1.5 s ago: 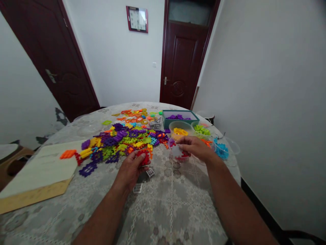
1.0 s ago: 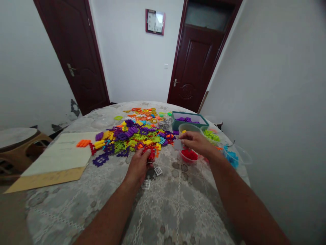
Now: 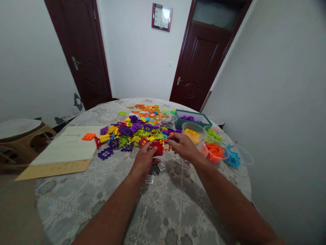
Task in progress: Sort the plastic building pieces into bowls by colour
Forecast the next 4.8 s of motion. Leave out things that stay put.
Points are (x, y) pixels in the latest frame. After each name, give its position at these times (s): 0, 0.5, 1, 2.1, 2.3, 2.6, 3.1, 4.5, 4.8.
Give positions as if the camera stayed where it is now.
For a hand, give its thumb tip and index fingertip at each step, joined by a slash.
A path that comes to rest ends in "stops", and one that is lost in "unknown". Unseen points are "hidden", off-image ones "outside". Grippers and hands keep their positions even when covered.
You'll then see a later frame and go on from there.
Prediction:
red toothed tile: (157, 148) (157, 146) (156, 146) (162, 149) (164, 150) (167, 151) (169, 149) hidden hidden
orange toothed tile: (165, 145) (172, 145) (170, 142) (193, 135) hidden hidden hidden hidden hidden
left hand: (159, 147)/(158, 143) (158, 146)/(157, 145) (158, 147)/(156, 145) (164, 149)/(161, 148) (168, 151)/(165, 150) (169, 152)/(166, 152) (167, 153)/(166, 150) (132, 144)/(132, 138) (112, 144)/(108, 136)
right hand: (169, 142)/(168, 141) (176, 146)/(171, 144) (178, 145)/(172, 144) (199, 138)/(193, 134) (175, 148)/(171, 144) (173, 150)/(170, 146) (178, 150)/(174, 148) (192, 143)/(192, 146) (162, 167)/(161, 169)

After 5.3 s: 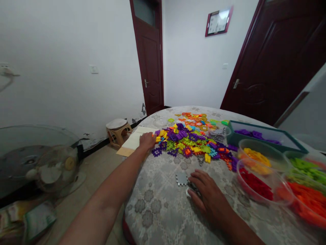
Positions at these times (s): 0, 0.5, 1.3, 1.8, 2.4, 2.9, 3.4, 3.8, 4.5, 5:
orange ribbed block: hidden hidden hidden hidden hidden hidden (185, 166) (193, 163) (188, 160) (185, 157)
purple open-frame tile: (157, 152) (162, 157) (174, 167) (183, 172) hidden hidden hidden (191, 175) (191, 172) (204, 167)
lime green lattice tile: hidden hidden (185, 165) (190, 161) (189, 160) (189, 160) hidden hidden hidden hidden
left hand: (155, 135)/(152, 134) (168, 147)/(166, 145) (183, 180)/(184, 160) (190, 185)/(190, 159) (186, 165)/(188, 158) (186, 165)/(188, 159) (182, 155)/(179, 149) (189, 151)/(186, 149) unknown
right hand: (192, 190)/(187, 180) (191, 198)/(187, 181) (188, 189)/(187, 176) (192, 178)/(189, 170) (193, 180)/(189, 166) (192, 180)/(188, 168) (190, 180)/(189, 170) (190, 180)/(189, 169) (188, 182)/(191, 174) (207, 169)/(205, 173)

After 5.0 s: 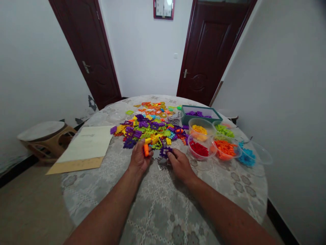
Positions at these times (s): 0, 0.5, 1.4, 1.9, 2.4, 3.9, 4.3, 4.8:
orange ribbed block: (146, 150) (156, 157) (159, 163) (158, 162) (160, 163) (161, 160) (160, 160) (186, 139)
purple open-frame tile: (166, 152) (185, 151) hidden hidden hidden hidden hidden hidden
yellow ribbed block: hidden (160, 145) (167, 151) (167, 149) (169, 150) (201, 131) hidden hidden
lime green lattice tile: hidden hidden (166, 145) (180, 137) hidden hidden hidden hidden
left hand: (148, 139)/(147, 141) (159, 145)/(157, 145) (165, 150)/(167, 149) (165, 149)/(167, 147) (167, 150)/(169, 148) (165, 146)/(168, 147) (161, 144)/(163, 145) (158, 143)/(164, 145)
right hand: (168, 153)/(167, 158) (187, 146)/(182, 142) (172, 149)/(168, 145) (187, 140)/(183, 137) (238, 130)/(235, 126) (206, 133)/(203, 129) (160, 169)/(160, 155) (188, 147)/(184, 133)

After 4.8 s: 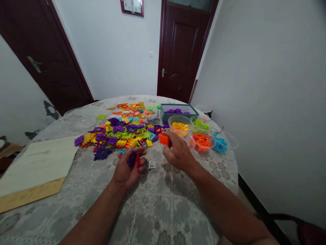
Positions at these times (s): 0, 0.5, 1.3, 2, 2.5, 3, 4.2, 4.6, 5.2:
orange ribbed block: (164, 140) (197, 136) hidden hidden hidden hidden hidden hidden hidden
small red toothed piece: (138, 161) (144, 162) (144, 160) (181, 137) hidden hidden hidden hidden hidden
dark purple square tile: (132, 159) (132, 160) (134, 161) (142, 161) (151, 159) (161, 158) hidden hidden hidden
left hand: (135, 148)/(142, 149) (131, 149)/(143, 147) (136, 150)/(146, 147) (142, 151)/(145, 152) (150, 162)/(149, 146) (151, 157)/(150, 151) (114, 150)/(92, 143) unknown
right hand: (167, 147)/(161, 134) (201, 130)/(202, 125) (148, 164)/(144, 162) (184, 138)/(181, 140) (165, 149)/(161, 146) (164, 156)/(165, 159) (142, 179)/(140, 166) (143, 178)/(140, 166) (143, 174)/(139, 166)

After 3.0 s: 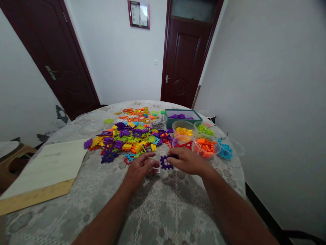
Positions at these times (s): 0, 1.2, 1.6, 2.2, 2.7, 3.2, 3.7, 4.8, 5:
purple ribbed block: hidden hidden hidden hidden hidden (147, 157) (139, 158) (140, 161) (138, 162)
left hand: (156, 161)/(155, 155) (120, 153)/(101, 146) unknown
right hand: (169, 160)/(171, 164) (147, 183)/(145, 169) (148, 182)/(145, 170) (148, 178)/(144, 170) (152, 172)/(146, 164) (157, 160)/(153, 154) (143, 159)/(138, 153) (157, 149)/(157, 142) (157, 150)/(156, 143)

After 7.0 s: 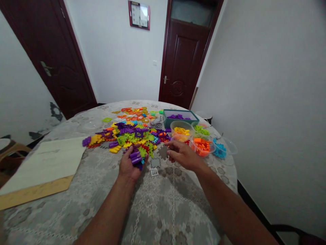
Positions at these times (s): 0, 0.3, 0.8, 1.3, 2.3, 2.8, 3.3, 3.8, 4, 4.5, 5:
purple ribbed block: (135, 157) (137, 158) (139, 160) (140, 161) (172, 118) hidden hidden hidden hidden hidden hidden
grey toothed tile: (164, 152) (162, 163) hidden hidden hidden hidden hidden hidden hidden hidden hidden
purple window tile: hidden hidden hidden hidden hidden (151, 160) (165, 151) hidden hidden hidden hidden
lime green toothed tile: (143, 152) (144, 153) (146, 155) (147, 158) (150, 163) (155, 172) (150, 163) (149, 160) stops
red toothed tile: hidden hidden hidden hidden (157, 160) (163, 173) (157, 163) (156, 158) (156, 157) (173, 143) hidden
small blue and dark purple pieces: (142, 164) (143, 165) (145, 167) (145, 169) (145, 173) (146, 180) (145, 173) (145, 170) (145, 170) (147, 171) (148, 169)
right hand: (168, 153)/(163, 146) (167, 162)/(162, 157) (164, 121)/(162, 118) (146, 163)/(139, 156) (171, 124)/(169, 123) (154, 155)/(152, 156) (166, 146)/(167, 147) (173, 125)/(171, 122) (158, 151)/(155, 150) (177, 143)/(174, 139) (159, 165)/(151, 162)

